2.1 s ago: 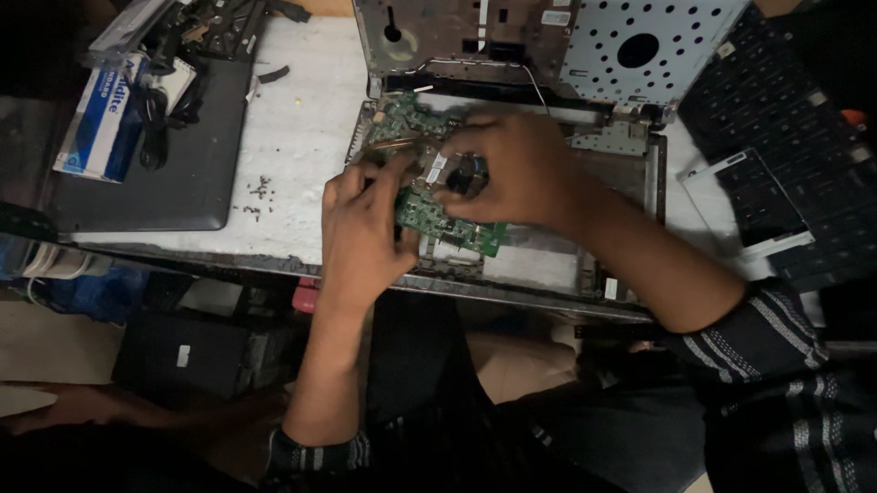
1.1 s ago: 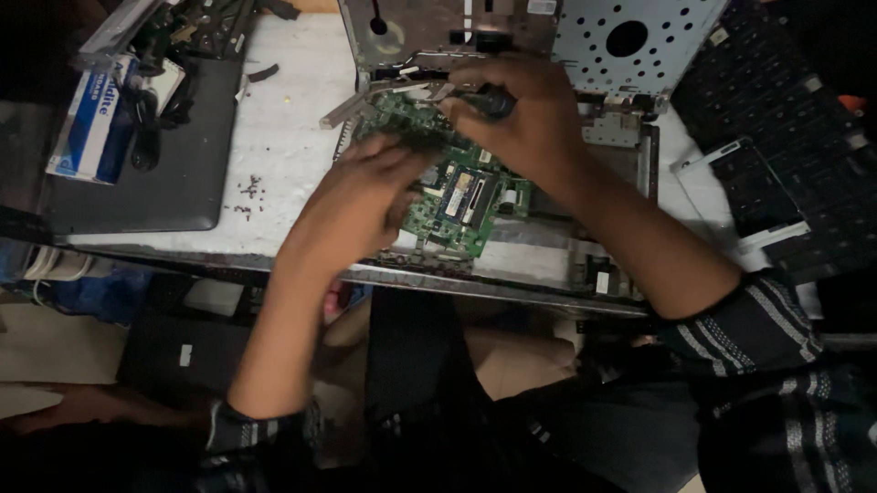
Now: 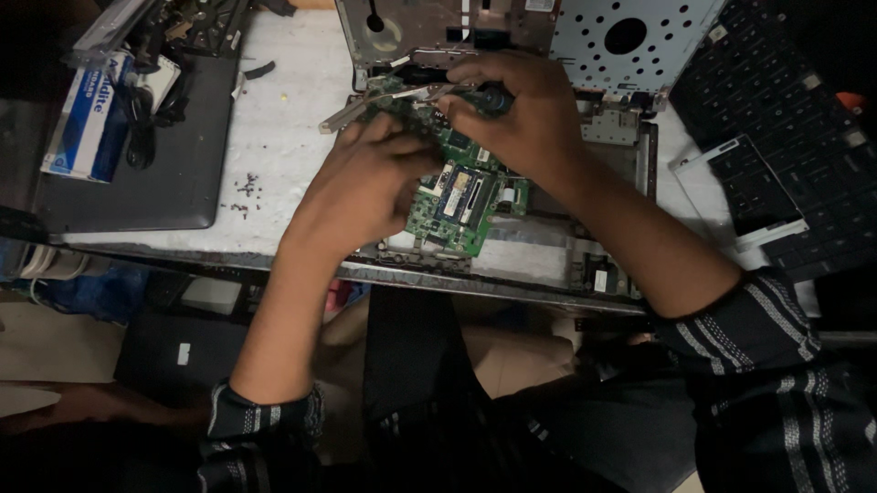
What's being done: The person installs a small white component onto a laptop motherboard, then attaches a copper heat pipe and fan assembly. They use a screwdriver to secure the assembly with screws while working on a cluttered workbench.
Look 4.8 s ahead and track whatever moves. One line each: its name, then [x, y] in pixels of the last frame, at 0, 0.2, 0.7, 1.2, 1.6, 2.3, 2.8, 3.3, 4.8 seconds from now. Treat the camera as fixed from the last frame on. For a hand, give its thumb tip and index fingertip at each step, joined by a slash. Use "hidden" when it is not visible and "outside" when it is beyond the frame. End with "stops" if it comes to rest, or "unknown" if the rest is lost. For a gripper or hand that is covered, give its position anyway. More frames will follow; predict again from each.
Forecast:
copper heat pipe heatsink: [391, 95] [391, 94] [393, 97] [394, 99] [394, 100] [394, 100] [394, 104] [391, 115] [393, 114]
left hand: [402, 201]/[438, 172] [399, 201]/[439, 171] [391, 203]/[433, 167] [393, 204]/[435, 170] [398, 203]/[437, 171] [400, 201]/[431, 180] [407, 198]/[433, 182] [420, 214]/[431, 182] [411, 213]/[418, 183]
right hand: [443, 109]/[456, 76] [442, 108]/[455, 75] [439, 109]/[452, 75] [441, 110]/[454, 79] [441, 108]/[452, 75] [439, 110]/[451, 72] [437, 109]/[452, 69] [437, 117]/[450, 80] [441, 130]/[447, 98]

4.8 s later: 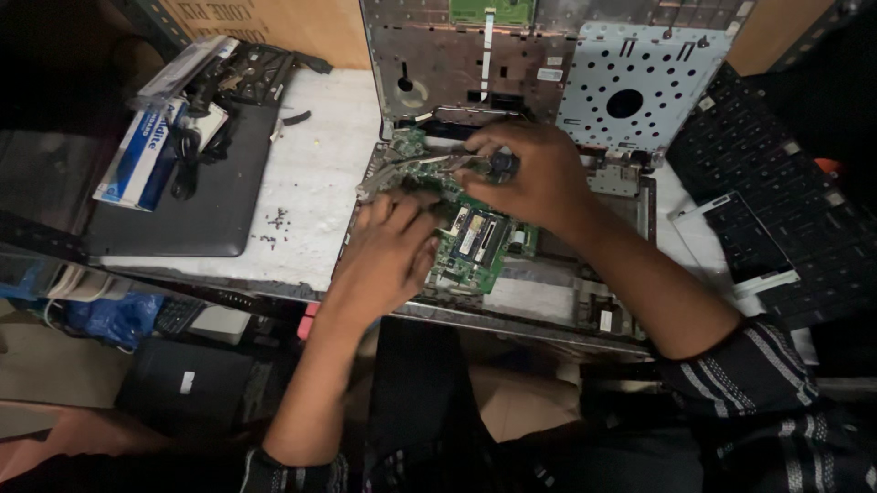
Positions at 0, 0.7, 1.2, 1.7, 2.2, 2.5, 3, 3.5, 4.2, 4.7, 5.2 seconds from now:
black-handled screwdriver: [502, 164] [476, 201] [493, 170] [502, 158] [494, 177] [493, 176] [497, 167] [505, 154] [493, 167] [499, 169] [502, 172]
green laptop motherboard: [454, 215] [437, 223] [447, 214] [446, 207] stops
left hand: [430, 249]/[437, 223] [409, 274]/[413, 183] [429, 260]/[426, 183] [433, 251]/[420, 185] [431, 253]/[398, 173] [430, 253]/[398, 173] [429, 254]/[411, 182] [428, 250]/[407, 179] [432, 250]/[415, 186] stops
right hand: [461, 177]/[468, 150] [462, 232]/[462, 171] [460, 194]/[463, 158] [462, 174]/[458, 144] [469, 201]/[471, 158] [471, 203]/[478, 165] [465, 183]/[468, 147] [468, 167]/[475, 140] [452, 180]/[463, 167] [463, 182]/[462, 171] [468, 189]/[466, 176]

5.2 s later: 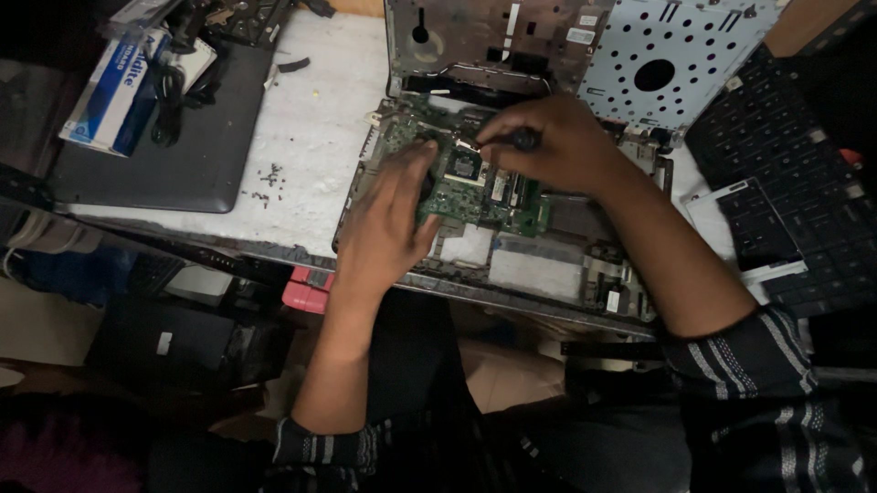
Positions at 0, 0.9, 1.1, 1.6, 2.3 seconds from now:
black-handled screwdriver: [522, 140] [513, 162] [504, 168] stops
left hand: [440, 217]/[430, 145] [442, 217]/[435, 143] [438, 222]/[436, 148] [437, 224]/[442, 148] [436, 226]/[451, 152]
right hand: [485, 155]/[483, 141] [482, 178]/[482, 159] [476, 185]/[483, 159] [477, 197]/[480, 164] [473, 199]/[479, 162]

